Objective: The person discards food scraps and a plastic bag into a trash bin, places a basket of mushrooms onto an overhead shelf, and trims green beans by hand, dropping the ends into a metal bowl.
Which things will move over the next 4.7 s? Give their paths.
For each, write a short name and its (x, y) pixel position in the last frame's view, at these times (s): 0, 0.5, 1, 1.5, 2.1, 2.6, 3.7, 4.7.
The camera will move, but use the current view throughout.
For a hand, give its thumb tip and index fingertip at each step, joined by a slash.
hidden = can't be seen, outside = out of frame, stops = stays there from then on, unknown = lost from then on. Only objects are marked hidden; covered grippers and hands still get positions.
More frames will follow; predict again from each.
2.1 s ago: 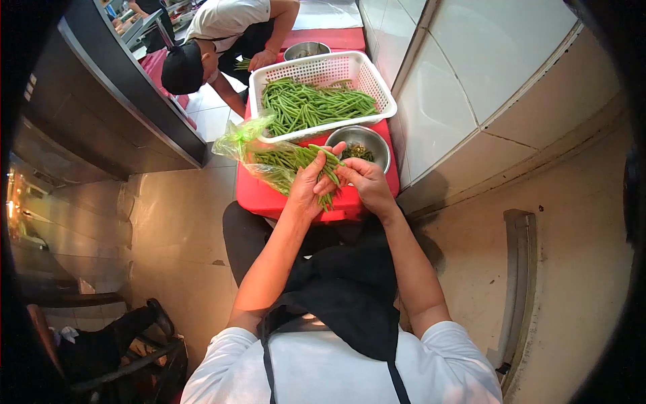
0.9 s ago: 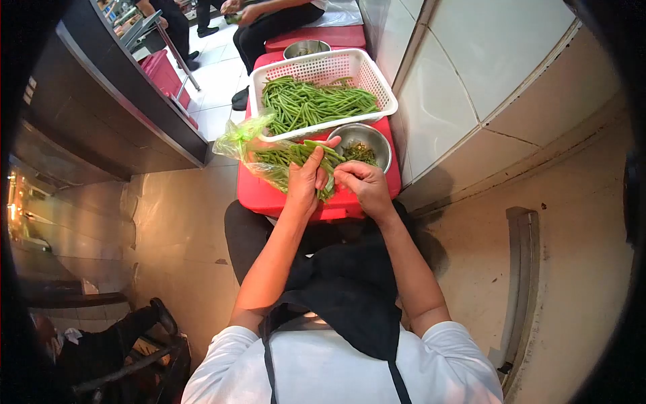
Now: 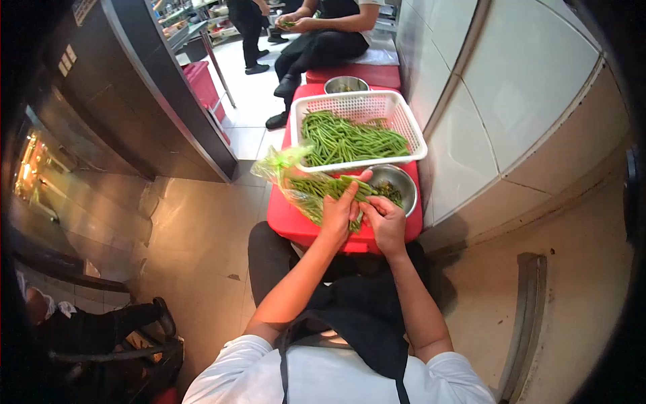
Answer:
bunch of green beans: (351, 198) (359, 205) (360, 205) (353, 199) (346, 135) hidden hidden hidden
left hand: (354, 181)/(362, 179) (353, 185)/(367, 186) (351, 183)/(364, 183) (342, 178)/(353, 176) (355, 116)/(356, 121) (332, 138)/(340, 143) (290, 204)/(307, 195) (280, 253)/(302, 242)
right hand: (363, 206)/(363, 202) (371, 209)/(367, 213) (374, 205)/(370, 207) (381, 198)/(378, 203) (396, 207)/(395, 201) (412, 201)/(407, 190) (197, 356)/(144, 337) (287, 242)/(286, 226)

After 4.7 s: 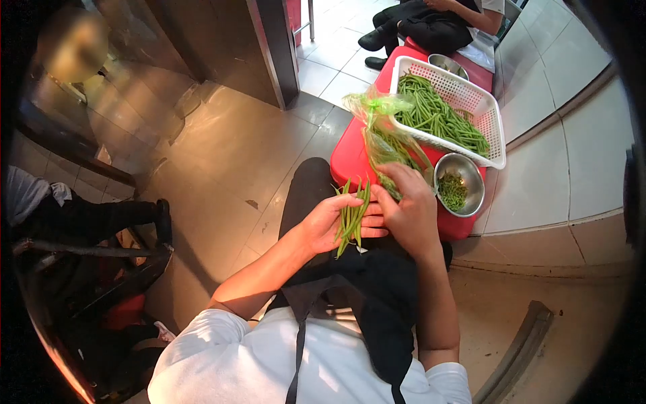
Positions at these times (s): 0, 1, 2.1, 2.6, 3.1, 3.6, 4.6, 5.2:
bunch of green beans: (351, 215) (347, 241) (361, 243) (353, 234) (357, 231) (382, 228) (377, 252) (379, 251)
left hand: (361, 200)/(386, 198) (354, 251)/(373, 249) (378, 236)/(388, 238) (367, 226)/(376, 229) (374, 222)/(380, 227) (405, 219)/(410, 225) (398, 249)/(400, 254) (398, 249)/(400, 256)
right hand: (379, 192)/(383, 174) (357, 239)/(354, 233) (380, 224)/(377, 216) (377, 217)/(375, 209) (386, 213)/(381, 211) (405, 210)/(405, 202) (398, 240)/(398, 235) (389, 237)/(406, 235)

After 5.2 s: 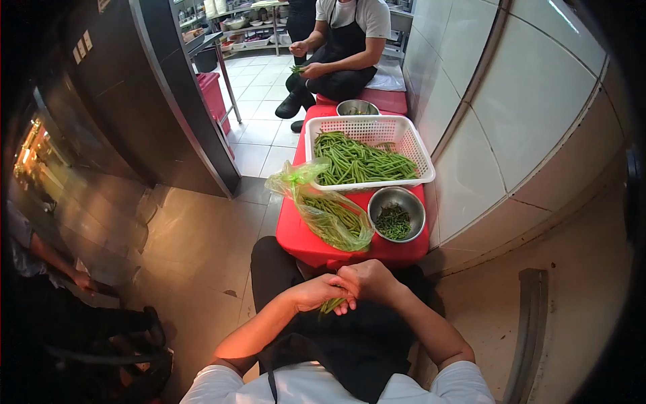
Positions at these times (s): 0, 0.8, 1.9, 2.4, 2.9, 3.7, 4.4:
bunch of green beans: (335, 301) (342, 287) (367, 222) (371, 221) (362, 220) (364, 225) (367, 222)
left hand: (351, 293)/(356, 299) (359, 275)/(362, 279) (376, 221)/(375, 224) (381, 211)/(386, 213) (372, 205)/(377, 209) (379, 216)/(384, 219) (383, 220)/(388, 221)
right hand: (337, 287)/(351, 280) (356, 261)/(358, 259) (390, 223)/(390, 222) (395, 208)/(391, 209) (383, 224)/(381, 224) (395, 208)/(399, 201) (390, 216)/(391, 213)

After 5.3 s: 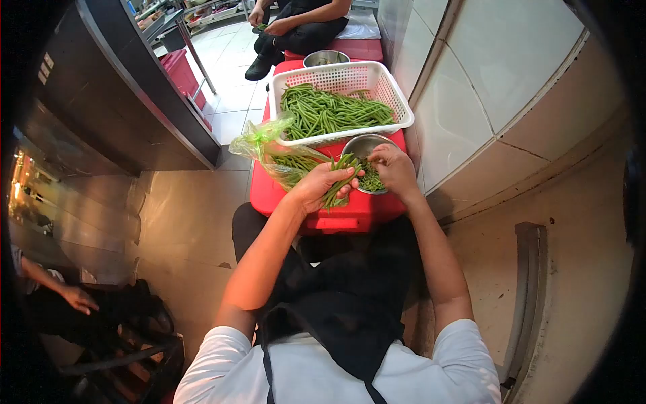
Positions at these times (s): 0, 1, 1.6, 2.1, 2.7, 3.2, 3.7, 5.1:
bunch of green beans: (339, 179) (343, 182) (344, 185) (346, 181) (345, 178) (346, 181) (349, 190) (339, 191)
left hand: (353, 168)/(361, 174) (358, 175)/(362, 183) (360, 176)/(362, 183) (360, 176)/(362, 185) (357, 175)/(354, 183) (361, 178)/(365, 186) (365, 186)/(370, 191) (355, 185)/(359, 193)
right hand: (373, 161)/(372, 157) (374, 162)/(375, 160) (369, 170)/(369, 172) (369, 161)/(370, 160) (363, 172)/(365, 169) (377, 158)/(374, 156) (365, 173)/(357, 170) (369, 163)/(368, 155)

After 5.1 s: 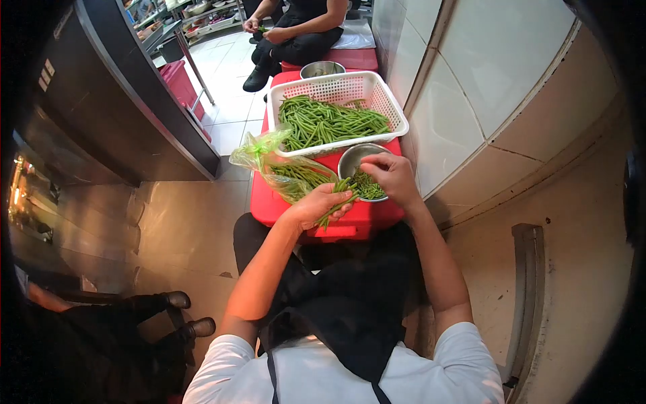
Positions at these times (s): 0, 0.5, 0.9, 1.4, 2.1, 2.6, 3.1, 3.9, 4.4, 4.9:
bunch of green beans: (337, 199) (339, 184) (332, 179) (325, 188) (322, 181) (331, 187) (324, 182) (332, 182) stops
left hand: (352, 193)/(356, 201) (338, 185)/(334, 175) (333, 182)/(331, 174) (331, 176)/(339, 169) (325, 167)/(330, 162) (329, 171)/(334, 167) (318, 165)/(321, 160) (327, 166)/(331, 160) (331, 168)/(334, 159) (325, 168)/(329, 161)
right hand: (365, 171)/(364, 164) (342, 185)/(341, 182) (351, 180)/(349, 181) (367, 171)/(373, 178) (345, 199)/(347, 195) (363, 179)/(357, 180) (367, 174)/(372, 167) (371, 174)/(375, 179) (342, 187)/(343, 183) (350, 188)/(345, 188)

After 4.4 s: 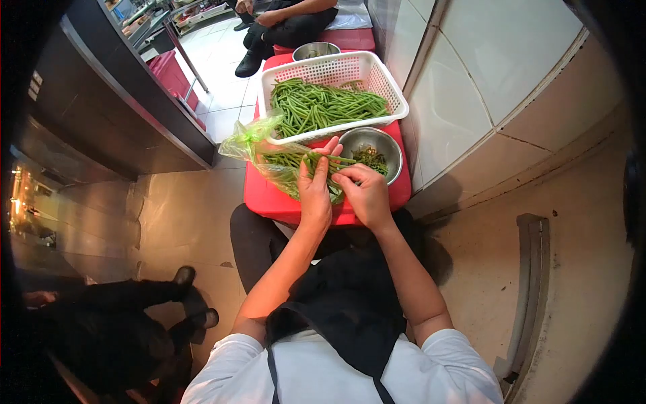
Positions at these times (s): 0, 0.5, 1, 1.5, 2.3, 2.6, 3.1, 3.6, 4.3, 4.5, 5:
bunch of green beans: (323, 170) (327, 172) (317, 171) (319, 172) (306, 173) (299, 174) (300, 188) (263, 170) (282, 183) stops
left hand: (325, 157)/(327, 147) (319, 157)/(323, 150) (308, 155)/(312, 149) (312, 158)/(316, 150) (300, 157)/(304, 150) (299, 160)/(306, 151) (300, 171)/(306, 167) (270, 168)/(274, 158) (271, 169)/(278, 161) stops
right hand: (338, 177)/(338, 173) (346, 178)/(341, 179) (361, 166)/(359, 164) (349, 173)/(344, 174) (333, 194)/(334, 188) (337, 190)/(337, 190) (328, 187)/(333, 191) (329, 189)/(330, 196) (308, 195)/(305, 196) (310, 193)/(307, 193) (336, 187)/(333, 182)

